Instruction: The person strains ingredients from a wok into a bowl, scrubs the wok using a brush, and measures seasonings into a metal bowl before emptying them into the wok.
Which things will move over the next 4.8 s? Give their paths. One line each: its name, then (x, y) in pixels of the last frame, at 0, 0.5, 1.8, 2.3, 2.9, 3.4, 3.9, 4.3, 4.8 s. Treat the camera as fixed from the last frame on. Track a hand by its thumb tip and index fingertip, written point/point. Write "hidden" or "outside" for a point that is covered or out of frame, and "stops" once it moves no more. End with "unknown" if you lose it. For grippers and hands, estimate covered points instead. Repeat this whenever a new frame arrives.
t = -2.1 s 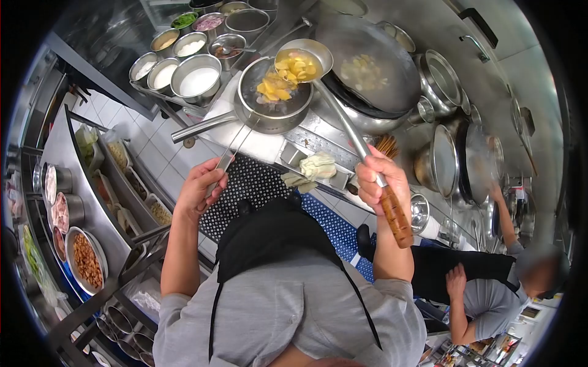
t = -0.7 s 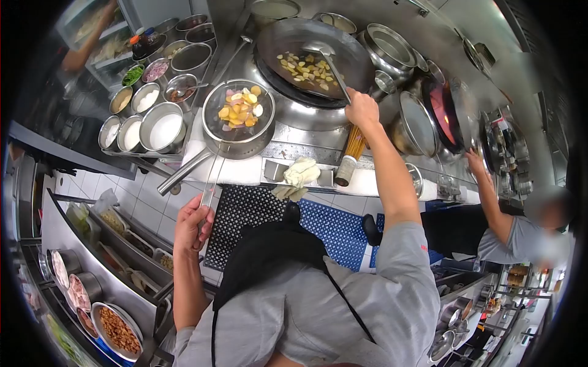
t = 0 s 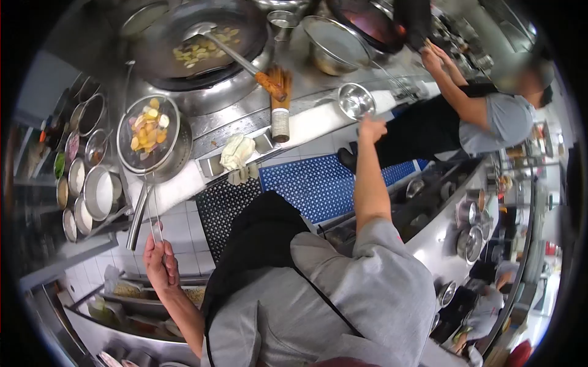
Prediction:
wire mesh strainer with long handle: (149, 134) (143, 126) (174, 108) (245, 106) (370, 207) (376, 175) (310, 128) (231, 100) (145, 125)
small steel bowl: (356, 101) (363, 107) (183, 158) (277, 183) (367, 226) (380, 246) (404, 269) (372, 301) (372, 301)
left hand: (160, 240)/(160, 226) (160, 240)/(159, 224) (152, 258)/(153, 237) (185, 265)/(186, 239) (264, 268)/(289, 253) (278, 253)/(289, 235) (214, 238)/(226, 226) (175, 247)/(183, 238) (145, 239)/(149, 229)
right hand: (369, 115)/(379, 121) (383, 114)/(386, 114) (227, 120)/(241, 123) (286, 153)/(298, 158) (359, 228)/(361, 233) (372, 255)/(374, 259) (399, 274)/(395, 270) (312, 195)/(312, 190) (220, 192)/(221, 193)

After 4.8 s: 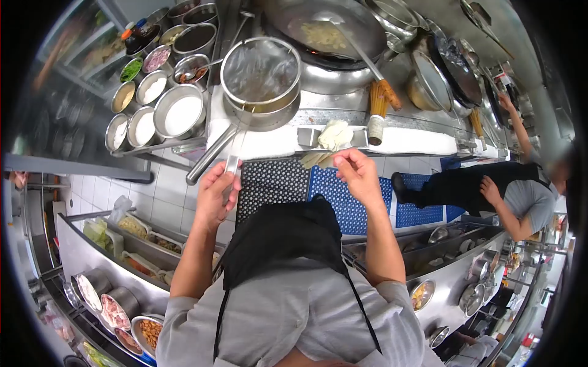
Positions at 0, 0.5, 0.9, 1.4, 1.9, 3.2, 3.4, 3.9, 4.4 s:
long steel ladle with wooden handle: (358, 52) (358, 49) (354, 56) (382, 58) (385, 68) (434, 89) (440, 99) (444, 101) (442, 95)
large black wok: (323, 26) (323, 26) (323, 26) (323, 26) (326, 26) (353, 39) (360, 41) (364, 44) (357, 42)
folded pale yellow cloth: (335, 136) (335, 136) (335, 136) (344, 102) (337, 57) (358, 101) (359, 113) (357, 124) (353, 126)
left hand: (232, 172)/(239, 164) (226, 157)/(224, 158) (338, 126)/(322, 106) (353, 93)/(346, 94) (338, 39)/(340, 48) (359, 88)/(361, 90) (359, 99)/(361, 101) (358, 111)/(359, 111) (354, 112)/(356, 114)
right hand: (337, 158)/(334, 160) (392, 79)/(395, 76) (377, 74)/(377, 58) (398, 89)/(395, 80) (402, 108)/(400, 95) (439, 149)/(439, 132) (444, 159)/(443, 140) (447, 166)/(447, 148) (445, 164)/(445, 144)

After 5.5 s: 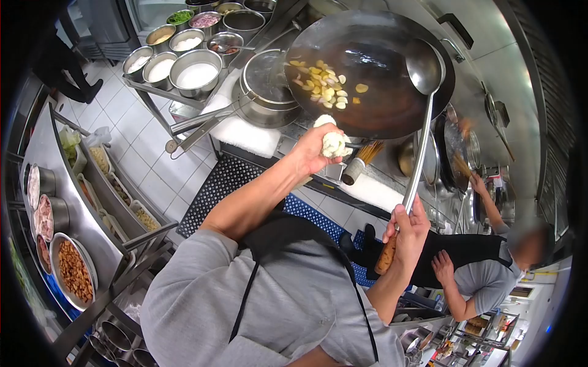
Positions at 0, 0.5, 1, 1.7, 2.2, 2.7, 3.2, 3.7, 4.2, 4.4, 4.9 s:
long steel ladle with wooden handle: (423, 142) (416, 133) (394, 123) (339, 114) (355, 123) (348, 130) (327, 123) (348, 139) (329, 126) (356, 144) (319, 133)
folded pale yellow cloth: (332, 141) (332, 138) (327, 137) (323, 141) (316, 141) (319, 138) (314, 135) (322, 128) (316, 128) (320, 126) (327, 126)
left hand: (338, 130)/(341, 132) (339, 127)/(341, 129) (335, 126)/(336, 129) (333, 130)/(338, 133) (326, 132)/(328, 135) (328, 126)/(329, 129) (324, 123)/(324, 126) (331, 119)/(332, 121) (325, 118)/(328, 121) (328, 116)/(330, 120) (333, 115)/(334, 120)
right hand: (399, 205)/(407, 189) (391, 201)/(402, 177) (376, 184)/(388, 157) (330, 159)/(334, 133) (339, 180)/(356, 154) (331, 177)/(341, 153) (315, 181)/(329, 154) (326, 182)/(336, 159) (314, 184)/(328, 156) (338, 191)/(344, 166) (308, 193)/(318, 160)

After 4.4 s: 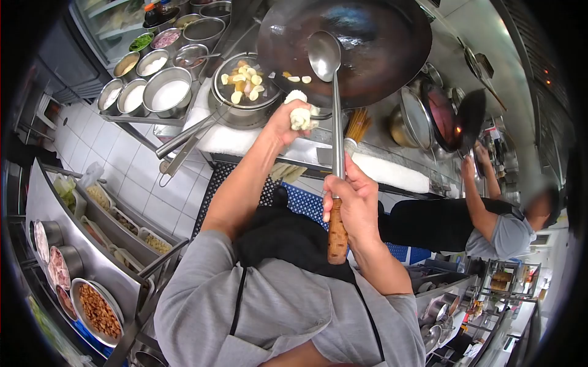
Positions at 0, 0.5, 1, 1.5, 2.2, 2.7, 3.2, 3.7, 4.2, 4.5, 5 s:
long steel ladle with wooden handle: (336, 127) (296, 124) (380, 106) (391, 128) (385, 134) (337, 154) (325, 172) (369, 227) (367, 281) (349, 288) (362, 335)
wire mesh strainer with long handle: (245, 81) (245, 81) (245, 81) (245, 81) (245, 81) (249, 82) (252, 81) (351, 157) (367, 227) (359, 238) (360, 270)
large black wok: (344, 48) (346, 47) (335, 51) (332, 50) (323, 48) stops
folded pale yellow cloth: (300, 116) (307, 114) (316, 103) (325, 84) (315, 99) (190, 137) (200, 141) (253, 183) (309, 224) (313, 230) (316, 251)
left hand: (305, 104)/(309, 107) (310, 101)/(313, 106) (320, 92)/(319, 95) (328, 74)/(329, 76) (326, 88)/(323, 92) (193, 111)/(204, 125) (204, 124)/(213, 129) (262, 180)/(270, 179) (320, 226)/(321, 226) (324, 234)/(322, 234) (329, 255)/(323, 258)
right hand: (328, 178)/(330, 152) (298, 187)/(303, 151) (358, 178)/(367, 157) (369, 176)/(370, 170) (355, 185)/(359, 180) (302, 216)/(307, 213) (292, 233)/(296, 229) (306, 267)/(311, 263) (322, 303)/(338, 300) (323, 307)/(323, 295) (325, 345)/(329, 333)

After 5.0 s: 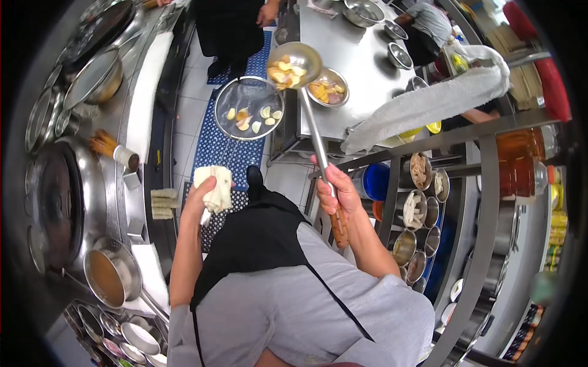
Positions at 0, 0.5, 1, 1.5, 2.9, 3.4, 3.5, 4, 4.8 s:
long steel ladle with wooden handle: (312, 127) (352, 121) (290, 131) (268, 158) (190, 128) (129, 114) (143, 115) stops
wire mesh strainer with long handle: (249, 107) (247, 112) (226, 97) (225, 133) (120, 152) (56, 164) (50, 164) hidden hidden
folded pale yellow cloth: (213, 188) (215, 189) (210, 186) (212, 205) (162, 253) (114, 199) (106, 181) (71, 199) (248, 263)
left hand: (213, 175)/(223, 172) (215, 177)/(225, 175) (207, 176)/(214, 170) (208, 195)/(215, 192) (146, 262)/(151, 239) (95, 199)/(100, 188) (88, 181)/(91, 173) (53, 209)/(53, 197) (235, 261)/(240, 264)
right hand: (331, 168)/(315, 160) (348, 167)/(360, 151) (310, 183)/(311, 161) (298, 182)/(283, 181) (227, 167)/(218, 151) (154, 122)/(146, 112) (141, 137)/(134, 133) (56, 165)/(48, 169) unknown

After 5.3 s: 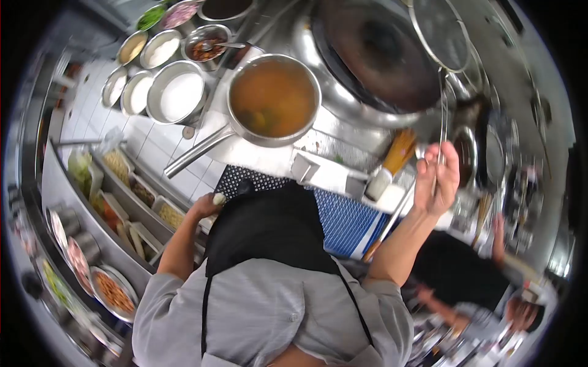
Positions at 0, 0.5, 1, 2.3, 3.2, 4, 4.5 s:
wire mesh strainer with long handle: (439, 32) (428, 285) hidden hidden hidden hidden hidden
small steel bowl: (347, 338) (347, 338) (347, 338) (347, 338) (356, 324) (394, 301) (374, 312)
folded pale yellow cloth: (216, 204) (320, 202) (334, 185) stops
left hand: (222, 209)/(215, 200) (320, 213)/(333, 181) (346, 212)/(372, 196) (282, 201)/(288, 198) (260, 196)/(260, 191) (239, 194)/(241, 191) (255, 207)/(253, 204)
right hand: (442, 168)/(445, 142) outside/(417, 365) (393, 239)/(390, 242) (342, 336)/(340, 323) (341, 329)/(341, 327) (388, 300)/(388, 300) (375, 306)/(376, 305)

